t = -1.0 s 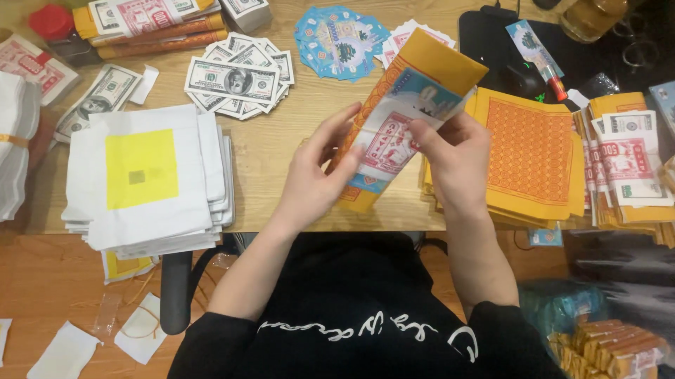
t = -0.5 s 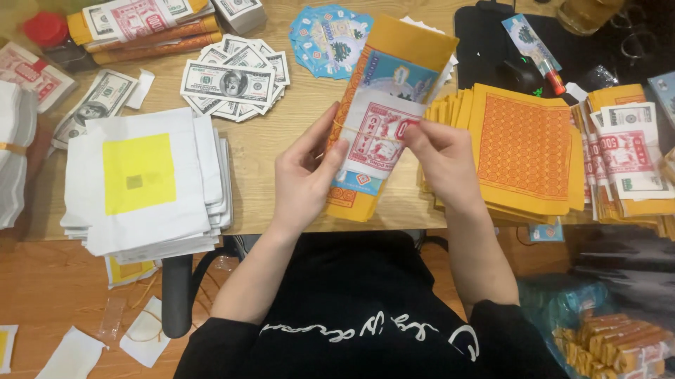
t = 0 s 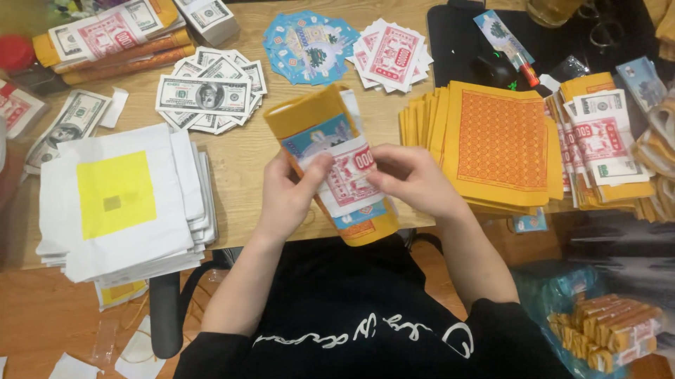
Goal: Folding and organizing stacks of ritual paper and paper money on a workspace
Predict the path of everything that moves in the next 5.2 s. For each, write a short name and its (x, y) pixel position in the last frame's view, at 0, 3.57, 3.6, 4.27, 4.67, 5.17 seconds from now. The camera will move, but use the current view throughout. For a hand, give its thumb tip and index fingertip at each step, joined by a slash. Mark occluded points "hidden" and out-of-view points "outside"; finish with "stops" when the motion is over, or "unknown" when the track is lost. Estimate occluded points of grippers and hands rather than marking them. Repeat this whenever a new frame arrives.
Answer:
white paper with yellow square: (116, 195) (179, 150) (207, 148) (345, 155) (345, 159) (351, 159)
orange patterned ritual paper: (502, 142) (504, 125) (495, 123) (407, 154) (408, 151) (414, 158)
left hand: (328, 160)/(322, 144) (155, 157)/(153, 137) (179, 154)/(180, 132) (318, 153)/(309, 127) (308, 140)/(308, 145) (315, 141)/(316, 150)
right hand: (366, 182)/(356, 160) (533, 154)/(531, 146) (533, 154)/(531, 146) (401, 176)/(414, 130) (396, 181)/(414, 134) (410, 163)/(410, 126)

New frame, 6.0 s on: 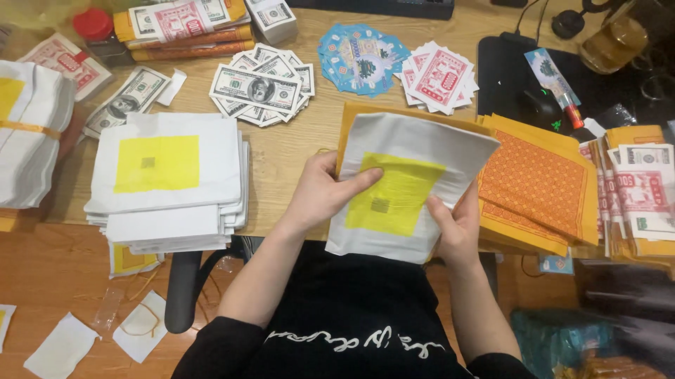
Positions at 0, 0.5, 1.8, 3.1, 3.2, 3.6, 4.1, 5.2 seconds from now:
white paper with yellow square: (399, 189) (413, 214) hidden hidden hidden hidden hidden hidden
orange patterned ritual paper: (409, 174) (425, 191) (425, 249) (297, 160) (302, 167) (310, 180) (217, 138) (243, 157)
blue paper banknote: (364, 59) (364, 59) (364, 59) (353, 52) (346, 64) (295, 157) (205, 131) (232, 150)
paper hundred-dollar bill: (254, 88) (254, 88) (254, 88) (254, 88) (254, 88) (254, 88) (254, 88) (260, 124)
left hand: (381, 178)/(374, 170) (392, 205)/(390, 182) (411, 235)/(409, 214) (286, 150)/(293, 143) (296, 155)/(302, 145) (303, 169)/(313, 151) (213, 152)/(207, 132) (237, 161)/(237, 138)
right hand: (432, 200)/(458, 157) (456, 209)/(435, 191) (475, 189)/(430, 206) (382, 27)/(375, 26) unknown

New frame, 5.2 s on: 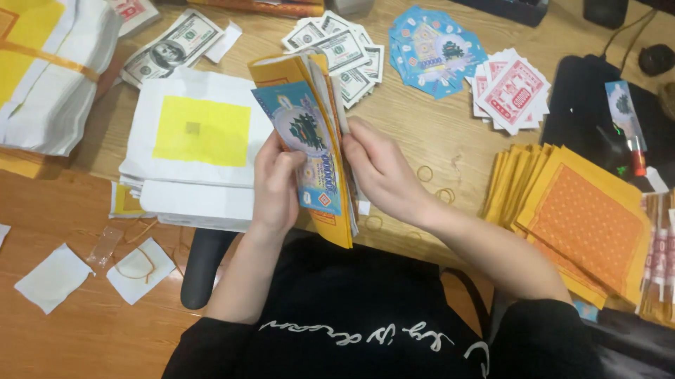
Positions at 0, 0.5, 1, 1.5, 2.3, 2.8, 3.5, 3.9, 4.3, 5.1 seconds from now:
orange patterned ritual paper: (308, 153) (344, 165) (350, 164) (372, 171) (444, 189) (424, 189) (439, 197) (386, 165) (343, 154) (422, 218)
blue paper banknote: (304, 147) (342, 161) (347, 159) (373, 160) (468, 148) (437, 143) (450, 192) (385, 145) (334, 129) (438, 200)
red and white paper note: (515, 92) (506, 91) (501, 93) (494, 119) (473, 197) (457, 196) (436, 218) (396, 187) (353, 175) (414, 228)
yellow rubber band: hidden hidden hidden hidden hidden hidden hidden (479, 176) (436, 172) hidden
left hand: (300, 155)/(304, 129) (338, 172)/(340, 142) (341, 171)/(346, 142) (361, 172)/(366, 150) (428, 189)/(430, 152) (422, 177)/(414, 143) (428, 204)/(431, 168) (376, 171)/(379, 138) (333, 156)/(339, 129) (419, 208)/(428, 187)
right hand: (354, 139)/(332, 135) (507, 70)/(517, 94) (499, 77)/(510, 76) unknown

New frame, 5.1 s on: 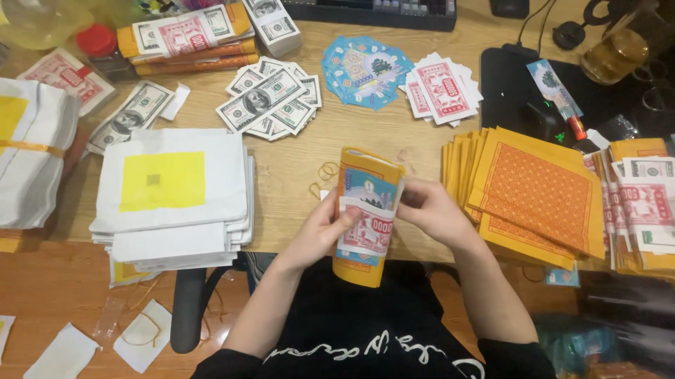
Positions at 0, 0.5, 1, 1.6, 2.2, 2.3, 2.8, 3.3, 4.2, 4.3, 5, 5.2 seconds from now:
orange patterned ritual paper: (366, 218) (377, 239) (378, 214) (382, 176) (365, 196) (381, 202) (446, 175) (410, 152) (365, 159) (366, 160) (454, 161) (396, 170)
blue paper banknote: (368, 198) (376, 221) (377, 193) hidden hidden hidden (456, 169) (419, 120) (351, 133) (350, 135) hidden hidden
paper hundred-dollar bill: hidden hidden hidden hidden (389, 176) (393, 175) hidden hidden hidden hidden (464, 151) (399, 163)
red and white paper note: (366, 230) (375, 253) (378, 225) (389, 204) (402, 180) (405, 181) (417, 197) (403, 167) (371, 180) (374, 181) (452, 184) (395, 174)
yellow rubber band: hidden hidden (417, 207) (407, 207) (399, 219) (400, 213) (402, 189) (404, 168) hidden hidden hidden (405, 167)
left hand: (358, 209)/(364, 189) (369, 231)/(378, 214) (369, 207)/(370, 187) (408, 207)/(397, 207) (399, 268)/(408, 251) (379, 283)/(404, 236) (375, 187)/(373, 159) (375, 173)/(361, 131) (415, 184)/(414, 154) (415, 184)/(416, 154) (429, 224)/(419, 176) (383, 200)/(380, 174)
right hand: (378, 207)/(375, 194) (417, 229)/(424, 247) (400, 220)/(405, 186) (407, 194)/(403, 192) (385, 202)/(392, 192) (388, 217)/(400, 199) (453, 180)/(465, 170) (428, 171)/(413, 165) (524, 203)/(527, 191) (537, 210)/(543, 194) (442, 226)/(474, 185) (392, 249)/(424, 205)

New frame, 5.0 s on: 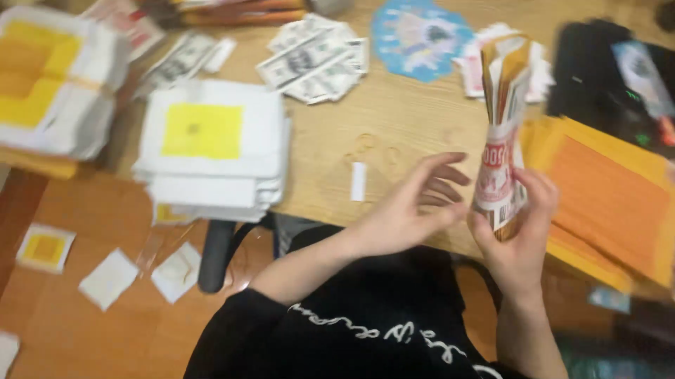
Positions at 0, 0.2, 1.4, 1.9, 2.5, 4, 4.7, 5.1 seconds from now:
orange patterned ritual paper: (502, 142) (431, 150) outside outside stops
paper hundred-dollar bill: (515, 132) (435, 142) outside hidden hidden outside stops
red and white paper note: (496, 168) (430, 154) outside hidden hidden outside stops
white paper with yellow square: (202, 131) (202, 131) (202, 131) (202, 131) (190, 148) (360, 167) (455, 201) (458, 202)
orange patterned ritual paper: (601, 200) (601, 200) (601, 200) (601, 200) (601, 200) (602, 163) (509, 163) (510, 167)
left hand: (463, 210)/(458, 157) (415, 180)/(415, 152) outside (245, 48)/(236, 65) (199, 196)/(223, 159) (323, 156)/(322, 131) (426, 160)/(416, 162) (423, 162)/(417, 163)
right hand: (477, 213)/(521, 172) (419, 232)/(461, 188) (432, 216)/(437, 181) (437, 223)/(434, 192) (604, 215)/(592, 200) (633, 201)/(629, 170) (517, 190)/(520, 151) (528, 187)/(513, 141)

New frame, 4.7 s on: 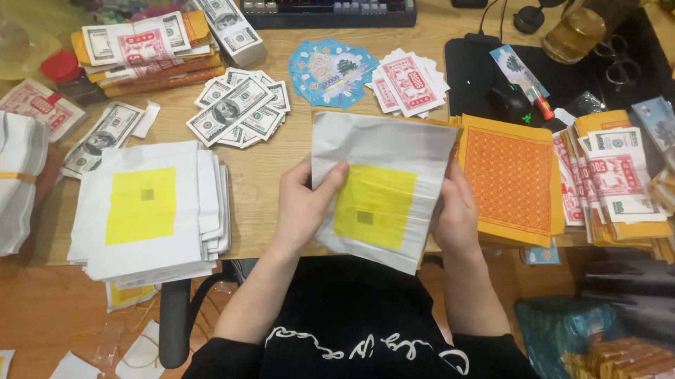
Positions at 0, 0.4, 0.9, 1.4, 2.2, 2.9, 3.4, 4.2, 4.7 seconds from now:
white paper with yellow square: (378, 198) (377, 197) (377, 207) (375, 226) (354, 270) (358, 215) (360, 188) (287, 161) (302, 170)
orange patterned ritual paper: (422, 158) (421, 161) (397, 169) (392, 183) (389, 232) (413, 218) (331, 212) (279, 182) (289, 180)
blue paper banknote: (333, 72) (333, 72) (333, 72) (333, 72) (333, 72) (333, 72) (333, 72) (330, 72) (295, 101)
left hand: (348, 167)/(342, 171) (346, 169)/(342, 171) (351, 183)/(318, 139) (372, 207)/(372, 188) (326, 229)/(351, 216) (307, 219)/(350, 193) (316, 199)/(316, 191) (266, 171)/(274, 164) (268, 168)/(278, 157)
right hand: (434, 180)/(429, 146) (436, 175)/(418, 139) (427, 177)/(429, 147) (422, 216)/(409, 202) (456, 216)/(432, 205) (469, 182)/(453, 183) (389, 93)/(373, 91) (352, 78)/(344, 65) (298, 90)/(281, 85)

